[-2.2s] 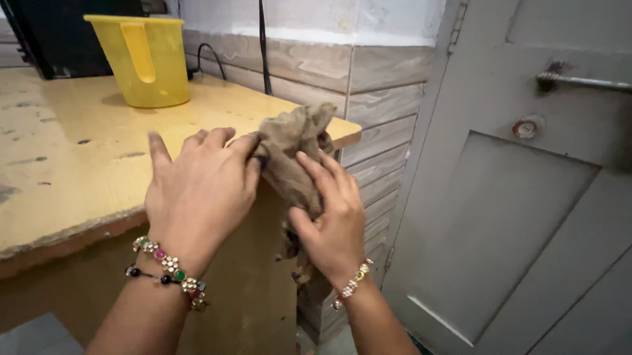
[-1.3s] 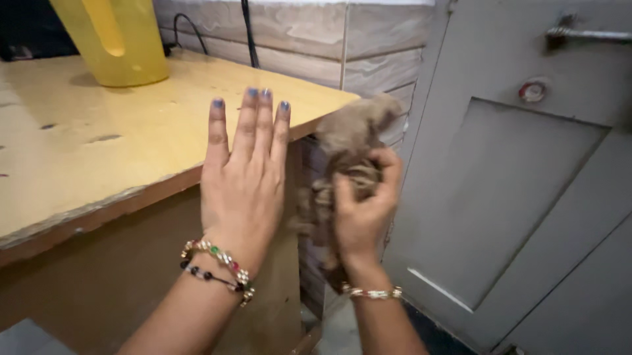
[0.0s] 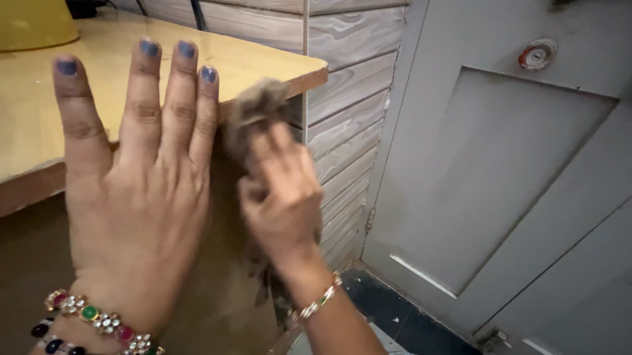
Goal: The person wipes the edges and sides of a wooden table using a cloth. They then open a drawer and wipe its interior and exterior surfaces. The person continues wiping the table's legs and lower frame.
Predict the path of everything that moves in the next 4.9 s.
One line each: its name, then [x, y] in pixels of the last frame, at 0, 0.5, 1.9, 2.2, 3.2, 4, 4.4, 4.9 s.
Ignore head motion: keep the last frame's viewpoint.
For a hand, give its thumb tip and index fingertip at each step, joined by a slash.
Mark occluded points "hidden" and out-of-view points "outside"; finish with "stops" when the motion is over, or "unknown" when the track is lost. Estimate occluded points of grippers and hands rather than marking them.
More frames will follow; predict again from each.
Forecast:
brown cleaning cloth: [255, 123] [296, 122] [299, 115] [281, 138] [268, 130] [225, 164] [296, 145] [297, 132]
left hand: [224, 154]/[224, 75] [208, 153]/[211, 70] [212, 154]/[224, 73] [215, 158]/[226, 74] [210, 158]/[217, 76] [197, 165]/[192, 85] [212, 158]/[212, 71] [243, 172]/[237, 85]
right hand: [259, 176]/[258, 130] [286, 158]/[303, 99] [294, 145]/[308, 82] [294, 153]/[287, 90] [274, 167]/[275, 104] [243, 176]/[224, 101] [294, 135]/[300, 62] [311, 148]/[304, 80]

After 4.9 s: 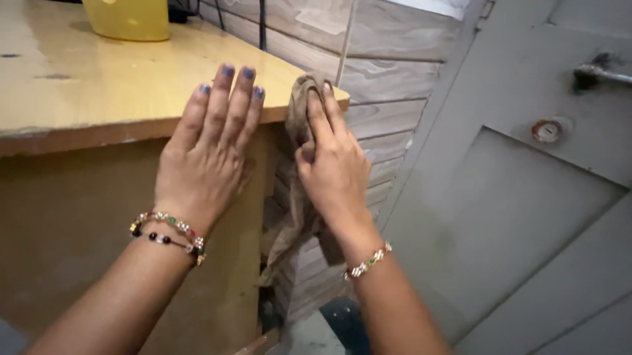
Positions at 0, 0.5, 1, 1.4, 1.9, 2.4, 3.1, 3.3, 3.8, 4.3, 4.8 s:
brown cleaning cloth: [299, 133] [315, 128] [281, 141] [297, 142] [210, 126] [302, 162] outside outside [119, 168] [179, 170] [100, 154]
left hand: [246, 158]/[256, 83] [243, 149]/[259, 86] [255, 143]/[266, 89] [265, 152]/[277, 93] [175, 136]/[172, 60] [180, 134]/[179, 62] outside outside outside outside outside
right hand: [309, 150]/[313, 90] [312, 140]/[335, 90] [288, 171]/[294, 119] [304, 150]/[310, 91] [201, 198]/[198, 129] [302, 163]/[325, 106] outside outside [131, 207]/[120, 137] [205, 176]/[194, 122] [136, 204]/[107, 136]

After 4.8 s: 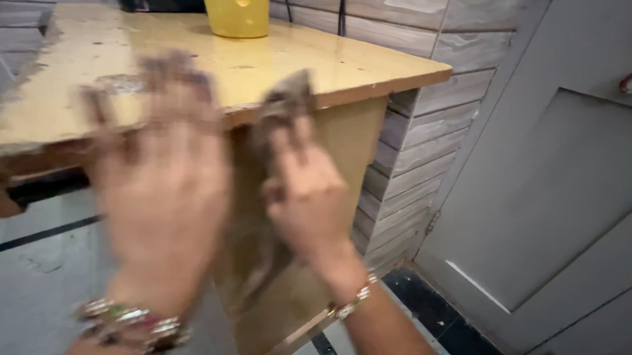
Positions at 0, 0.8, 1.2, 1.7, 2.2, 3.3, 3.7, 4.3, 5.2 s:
brown cleaning cloth: [272, 128] [302, 112] [388, 102] [350, 110] [395, 111] [340, 102] [432, 91] [348, 114] [359, 132]
left hand: [200, 142]/[199, 71] [279, 170]/[278, 95] [304, 103]/[302, 35] [302, 104]/[308, 38] [313, 120]/[303, 34] [300, 114]/[310, 43] [328, 131]/[315, 47] [307, 128]/[291, 53] [241, 165]/[199, 61]
right hand: [288, 171]/[286, 111] [309, 176]/[316, 103] [374, 131]/[412, 74] [355, 131]/[366, 74] [395, 117]/[424, 57] [342, 155]/[355, 92] [427, 114]/[455, 57] [356, 138]/[363, 80] [361, 137]/[377, 85]

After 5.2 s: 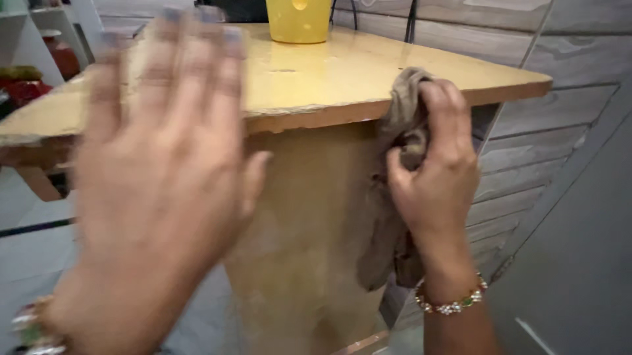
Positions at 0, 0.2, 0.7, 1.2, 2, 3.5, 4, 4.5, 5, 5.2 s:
brown cleaning cloth: [400, 138] [402, 146] [281, 150] [254, 194] [215, 195] [201, 189] [193, 256] [232, 284] [373, 267] [342, 275]
left hand: [256, 155]/[219, 44] [228, 163]/[197, 36] [194, 128]/[187, 78] [165, 237]/[163, 184] [179, 236]/[153, 189] [172, 273]/[157, 217] [183, 269]/[184, 236] [215, 310]/[190, 261] [261, 291]/[199, 276] [258, 292]/[202, 278]
right hand: [403, 144]/[426, 84] [406, 141]/[431, 85] [304, 187]/[288, 119] [264, 201]/[252, 162] [230, 212]/[205, 186] [203, 229]/[195, 190] [205, 294]/[197, 268] [245, 300]/[237, 288] [369, 271]/[393, 246] [333, 284]/[361, 257]

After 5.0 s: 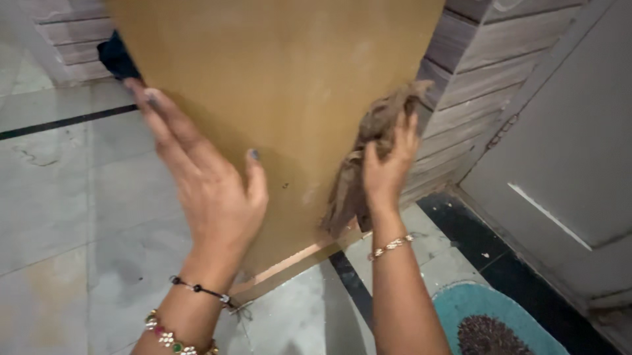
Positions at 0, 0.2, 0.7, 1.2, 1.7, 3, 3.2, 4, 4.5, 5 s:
brown cleaning cloth: [375, 138] [345, 142] [303, 132] [343, 105] [295, 110] [419, 81] [411, 85] [409, 85] [294, 46] [441, 33]
left hand: [249, 152]/[149, 105] [244, 153]/[155, 109] [237, 162]/[160, 106] [236, 174]/[168, 95] [250, 174]/[251, 99] [297, 154]/[322, 101] [302, 164]/[331, 118] [291, 175]/[310, 150] [295, 191]/[304, 174] [318, 119]/[334, 88]
right hand: [370, 144]/[402, 110] [332, 155]/[370, 116] [323, 165]/[315, 137] [326, 144]/[354, 93] [297, 142]/[278, 117] [405, 102]/[435, 58] [395, 111]/[427, 69] [401, 97]/[432, 51] [310, 96]/[304, 78] [421, 58]/outside

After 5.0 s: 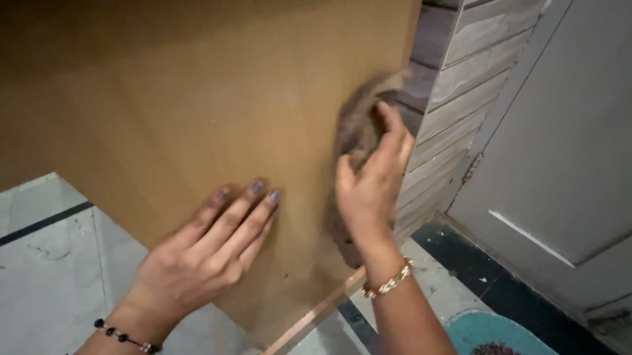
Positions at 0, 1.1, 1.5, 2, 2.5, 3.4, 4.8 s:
brown cleaning cloth: [360, 133] [217, 142] [329, 97] [308, 158] [361, 136] [353, 272] [388, 277]
left hand: [253, 239]/[265, 205] [255, 255]/[261, 235] [265, 246]/[275, 210] [251, 261]/[261, 245] [238, 257]/[251, 221] outside/[152, 329] [376, 333]/[369, 309]
right hand: [349, 154]/[384, 103] [216, 196]/[191, 174] [351, 118]/[343, 58] [151, 164]/[117, 144] [384, 82]/[386, 10] [354, 265]/[367, 230] [392, 291]/[388, 269]

